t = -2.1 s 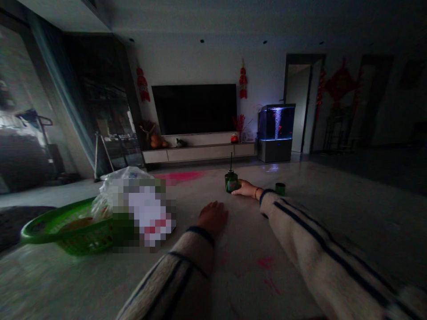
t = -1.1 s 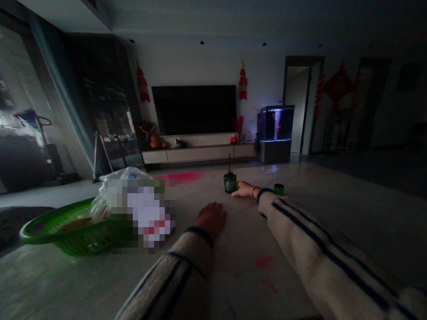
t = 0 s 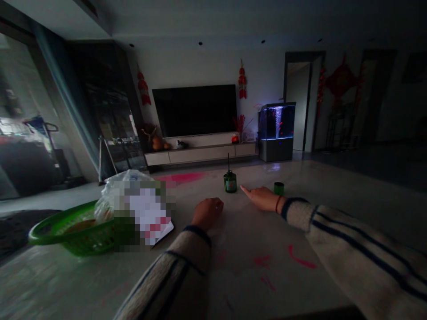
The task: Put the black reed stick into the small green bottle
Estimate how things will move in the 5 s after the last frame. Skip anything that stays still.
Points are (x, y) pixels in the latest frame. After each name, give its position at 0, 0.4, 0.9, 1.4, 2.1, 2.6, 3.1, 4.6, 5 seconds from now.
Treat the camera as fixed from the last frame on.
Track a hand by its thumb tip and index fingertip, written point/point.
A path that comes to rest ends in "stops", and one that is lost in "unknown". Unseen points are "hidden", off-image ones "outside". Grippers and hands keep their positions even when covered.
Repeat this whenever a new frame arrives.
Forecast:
left hand: (220, 204)/(221, 206) (219, 201)/(212, 178) (220, 207)/(221, 186) (224, 211)/(220, 190) (225, 212)/(219, 190) (226, 213)/(220, 191) (227, 214)/(223, 194) stops
right hand: (256, 199)/(241, 187) (258, 194)/(241, 178) (258, 190)/(243, 177) (234, 169)/(231, 168) (230, 171)/(228, 172) (228, 172)/(228, 171) (228, 167)/(228, 168) (230, 171)/(230, 172) (229, 171)/(229, 172)

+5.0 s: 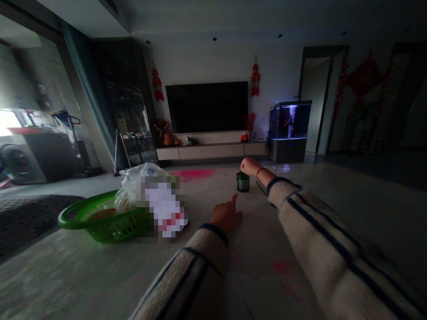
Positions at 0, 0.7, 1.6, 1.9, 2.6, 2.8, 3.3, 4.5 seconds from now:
small green glass bottle: (243, 182) (243, 182) (243, 182) (243, 182) (243, 182) (243, 182) (241, 187) (243, 192)
shiny green bottle cap: (297, 188) (297, 188) (297, 188) (275, 178) (243, 164) (244, 166) (243, 171) (254, 171)
white reed stick: hidden (244, 166) (293, 212) stops
left hand: (242, 213)/(237, 195) (241, 212)/(237, 195) (241, 212)/(236, 195) (241, 212)/(236, 195) (241, 213)/(237, 196) (242, 213)/(237, 196) (241, 212)/(235, 197) (251, 204)/(240, 193)
right hand: (243, 169)/(242, 170) (243, 164)/(239, 164) (270, 183)/(271, 182) unknown

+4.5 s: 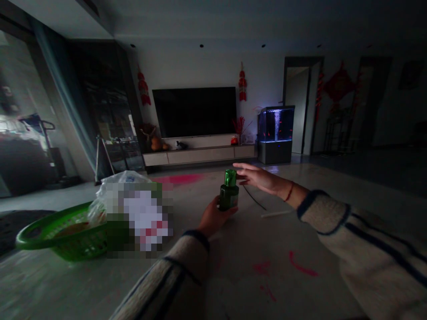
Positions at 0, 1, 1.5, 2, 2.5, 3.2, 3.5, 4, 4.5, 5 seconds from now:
shiny green bottle cap: (230, 178) (230, 177) (226, 174) (229, 175) (230, 176) (229, 179) (234, 179) (226, 185) stops
white reed stick: (274, 214) (274, 214) (274, 214) (274, 214) (274, 214) (274, 214) (274, 214) (274, 214) (266, 208) (254, 198)
left hand: (236, 209)/(226, 198) (238, 207)/(229, 196) (237, 203)/(228, 195) (238, 204)/(229, 197) (240, 204)/(231, 198) (240, 206)/(233, 202) (244, 208)/(237, 201) (234, 213)/(224, 202) (232, 216)/(221, 206) (232, 210)/(219, 203)
right hand: (238, 172)/(231, 165) (235, 171)/(234, 162) (235, 170)/(239, 159) (236, 166)/(240, 160) unknown

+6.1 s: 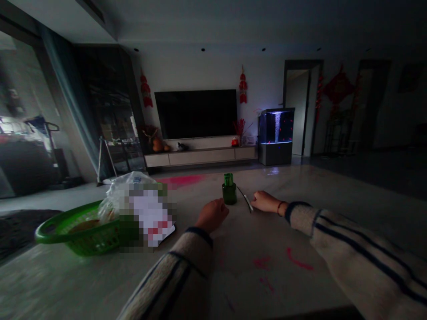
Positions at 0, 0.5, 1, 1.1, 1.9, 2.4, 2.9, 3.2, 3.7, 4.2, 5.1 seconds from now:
small green glass bottle: (230, 194) (230, 194) (230, 194) (230, 194) (230, 194) (230, 194) (229, 193) (230, 194) (229, 196) (232, 199) (235, 210)
shiny green bottle cap: (228, 179) (228, 179) (228, 179) (228, 179) (228, 179) (228, 179) (228, 178) (229, 180) (229, 181) (233, 183) (235, 191)
left hand: (224, 209)/(224, 212) (222, 209)/(223, 213) (223, 210)/(223, 215) (223, 209)/(223, 214) (216, 188)/(222, 216) (218, 194)/(218, 208) (216, 194)/(217, 208) (216, 194)/(218, 208) (216, 194)/(218, 207) (218, 194)/(219, 208) (216, 195)/(219, 203)
right hand: (253, 203)/(255, 206) (257, 201)/(257, 204) (259, 204)/(258, 208) (259, 204)/(258, 208) (262, 183)/(270, 202) (244, 193)/(247, 189) (222, 181)/(227, 176) (222, 188)/(226, 182) (222, 191)/(227, 185) (226, 198)/(231, 186) (227, 210)/(232, 192)

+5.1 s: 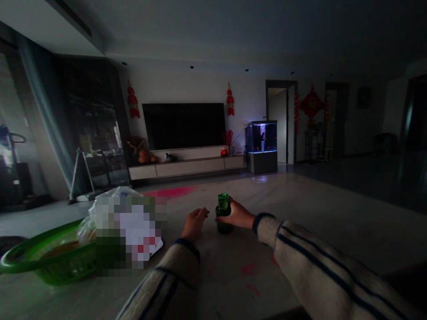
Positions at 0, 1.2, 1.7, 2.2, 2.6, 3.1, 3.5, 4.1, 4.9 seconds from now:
small green glass bottle: (224, 220) (220, 205) (215, 212) (211, 214) (213, 215) (221, 221) (220, 221) (218, 218) (216, 218)
shiny green bottle cap: (223, 202) (224, 187) (222, 192) (224, 198) (220, 197) (227, 201) (223, 202) (223, 199) (222, 198)
left hand: (205, 207)/(209, 215) (208, 209)/(216, 212) (209, 205)/(220, 209) (207, 207)/(213, 209) (205, 212)/(214, 211) (214, 215)/(225, 218) (214, 214)/(225, 217) (211, 212)/(222, 215) (209, 212)/(218, 214)
right hand: (217, 221)/(221, 203) (217, 210)/(222, 195) (214, 219)/(217, 199) (213, 223)/(213, 205) (223, 194)/(222, 193) (221, 198)/(224, 197) (224, 200)/(217, 193) (219, 206)/(224, 185) (219, 205)/(223, 187)

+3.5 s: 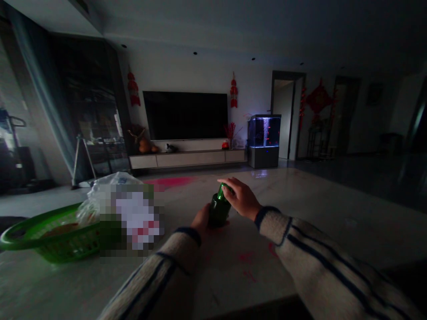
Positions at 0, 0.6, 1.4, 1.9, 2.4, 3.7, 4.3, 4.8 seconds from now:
right hand: (223, 190)/(216, 183) (218, 196)/(224, 175) (218, 195)/(223, 177) (223, 196)/(224, 174) (216, 199)/(223, 176) (220, 198)/(222, 179) stops

